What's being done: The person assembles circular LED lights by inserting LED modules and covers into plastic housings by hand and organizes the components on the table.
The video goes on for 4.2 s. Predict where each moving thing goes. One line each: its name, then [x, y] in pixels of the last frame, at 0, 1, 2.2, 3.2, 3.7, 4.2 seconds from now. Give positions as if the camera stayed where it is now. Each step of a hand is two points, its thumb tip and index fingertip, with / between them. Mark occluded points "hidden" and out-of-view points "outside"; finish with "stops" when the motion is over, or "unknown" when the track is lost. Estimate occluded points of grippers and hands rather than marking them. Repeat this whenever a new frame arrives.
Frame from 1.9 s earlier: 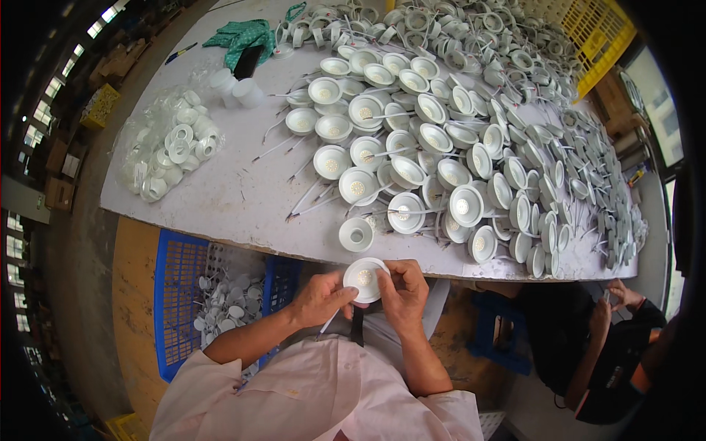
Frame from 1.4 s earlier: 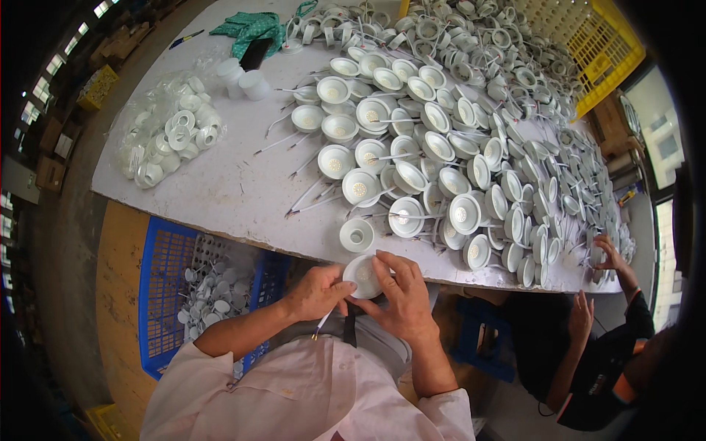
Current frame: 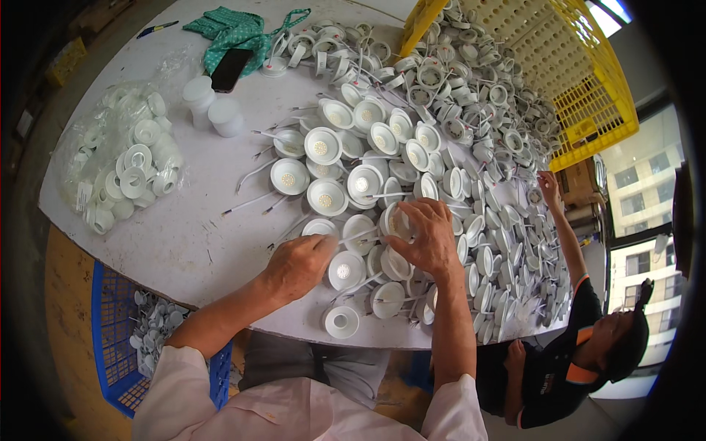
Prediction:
white round LED light with wire: [399, 223] [389, 195] stops
white round LED housing with wire: hidden hidden hidden hidden [482, 152] [529, 146]
left hand: [326, 252]/[329, 245] [242, 207]/[251, 208] [229, 184]/[234, 183] [221, 215]/[227, 215] [217, 225]/[222, 223] [210, 210]/[219, 209]
right hand: [393, 240]/[403, 206] [391, 333]/[393, 335] [482, 398]/[494, 398] [492, 172]/[494, 173] [484, 162]/[489, 151] [527, 161]/[537, 158]

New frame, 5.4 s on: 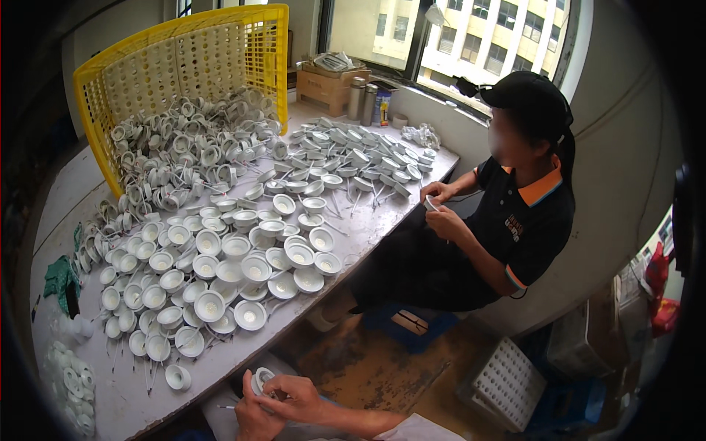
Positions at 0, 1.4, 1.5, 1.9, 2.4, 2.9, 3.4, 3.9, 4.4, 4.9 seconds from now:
white round LED housing with wire: [263, 383] [256, 401] [267, 396] [226, 411] [174, 397] [179, 392] [184, 408] [189, 416] [199, 417] [227, 393]
white cone reflector insert: [176, 377] [176, 377] [176, 377] [176, 377] [176, 377] [185, 378] [182, 375] [181, 380] [181, 375] [232, 351]
left hand: [281, 400]/[248, 374] [261, 414]/[257, 401] [266, 411]/[262, 396] [227, 425]/[224, 412] [175, 408]/[177, 397] [178, 406]/[181, 395] [186, 421]/[188, 411] [193, 427]/[195, 418] [200, 431]/[201, 420] [224, 406]/[229, 394]
right hand: [263, 395]/[270, 389] [261, 398]/[253, 386] [269, 391]/[263, 380] [246, 386]/[240, 368] [200, 398]/[183, 363] [205, 393]/[189, 360] [201, 387]/[195, 357] [198, 392]/[190, 361] [193, 387]/[187, 360] [238, 367]/[240, 335]

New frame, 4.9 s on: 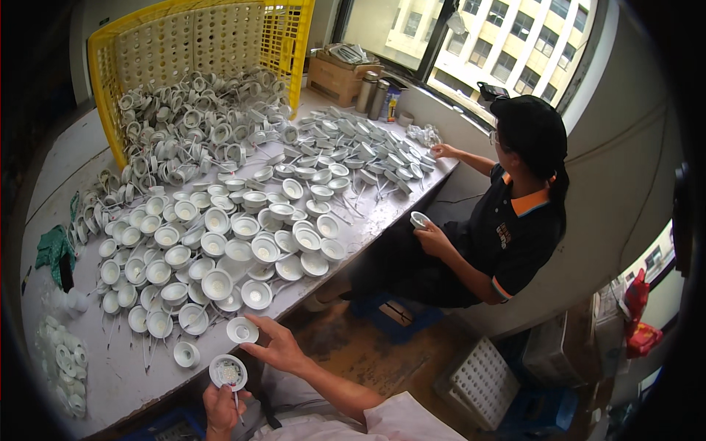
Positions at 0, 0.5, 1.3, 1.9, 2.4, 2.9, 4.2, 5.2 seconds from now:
white round LED housing with wire: [228, 373] [263, 350] [238, 372] [248, 378] [248, 378] [242, 379] [122, 284] [116, 289]
white cone reflector insert: [242, 331] [276, 333] [230, 373] [243, 378] [244, 378] [238, 381] [122, 284] [116, 289]
left hand: [225, 385]/[229, 374] [258, 363]/[262, 354] [239, 379]/[240, 372] [242, 384]/[244, 377] [241, 383]/[243, 377] [240, 389]/[238, 377] [114, 287]/[113, 293] [121, 375]/[116, 369]
right hand: [244, 347]/[246, 316] [285, 351]/[285, 315] [252, 388]/[232, 350] [254, 374]/[251, 366] [254, 374]/[254, 367] [247, 374]/[246, 369] [270, 343]/[263, 327] [225, 169]/[228, 162]

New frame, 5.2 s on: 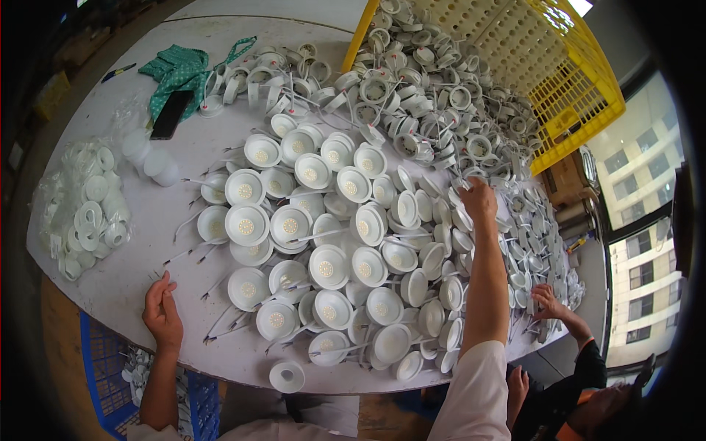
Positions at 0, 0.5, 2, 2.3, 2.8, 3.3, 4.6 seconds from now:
white round LED housing with wire: [473, 180] [471, 173] [354, 427] [324, 431] [304, 417] [270, 390] [266, 396]
white cone reflector insert: [287, 376] [287, 376] [287, 376] [287, 376] [287, 376] [287, 376] [276, 408]
left hand: [164, 292]/[162, 279] [162, 291]/[160, 277] outside/[362, 421] outside/[312, 430] outside/[292, 424] [265, 407]/[265, 389] [260, 413]/[266, 398]
right hand: [464, 187]/[468, 181] [465, 177]/[466, 178] [354, 393]/[337, 382] [334, 425]/[334, 416] [312, 412]/[314, 407] [303, 385]/[318, 366] [280, 419]/[285, 399]

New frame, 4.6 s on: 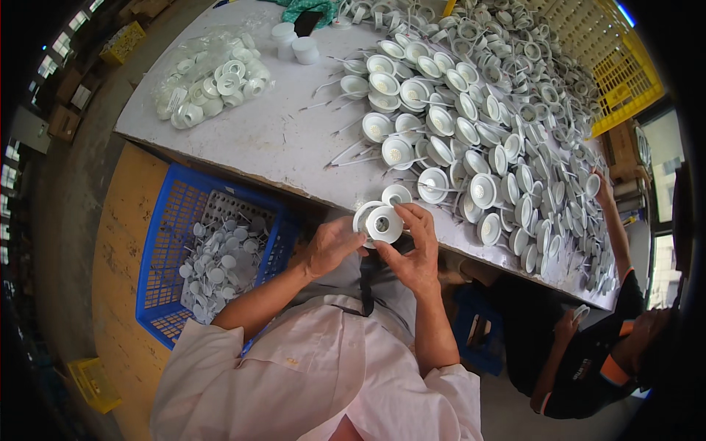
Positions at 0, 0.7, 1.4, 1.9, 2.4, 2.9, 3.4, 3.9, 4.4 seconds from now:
white round LED housing with wire: [371, 222] [379, 230] [384, 233] [387, 233] [390, 231] [359, 167] [372, 119] [377, 123] [375, 125]
white cone reflector insert: [384, 224] [379, 230] [384, 233] [387, 233] [390, 231] [358, 167] [371, 120] [376, 124] [374, 125]
left hand: [362, 236]/[367, 230] [366, 240]/[370, 233] [373, 242]/[379, 230] [374, 242]/[377, 233] [373, 238]/[377, 225] [343, 175]/[351, 172] [356, 119]/[346, 131] [360, 118]/[349, 134] [361, 116]/[345, 127]
right hand: [379, 245]/[398, 208] [390, 236]/[394, 224] [394, 237]/[402, 231] [394, 234]/[402, 231] [397, 228]/[404, 226] [406, 241]/[417, 229] [413, 236]/[422, 225] [417, 236]/[425, 223] [390, 230]/[409, 204]

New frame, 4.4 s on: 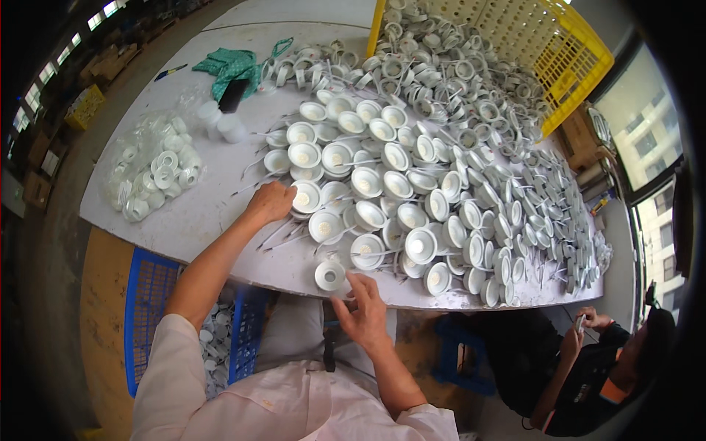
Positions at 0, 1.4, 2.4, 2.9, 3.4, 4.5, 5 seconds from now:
white round LED housing with wire: hidden [473, 145] [502, 143] [391, 366] [373, 358] [305, 317] [301, 309]
left hand: [293, 188]/[282, 199] [213, 251]/[204, 235] [218, 237]/[214, 224] [378, 382]/[392, 342] [357, 378]/[363, 359] [297, 327]/[306, 321] [292, 321]/[301, 315]
right hand: [335, 301]/[348, 273] [480, 143]/[485, 145] [514, 144]/[513, 146] [404, 351]/[408, 343] [379, 360]/[378, 340] [331, 292]/[353, 258] [327, 286]/[345, 256]

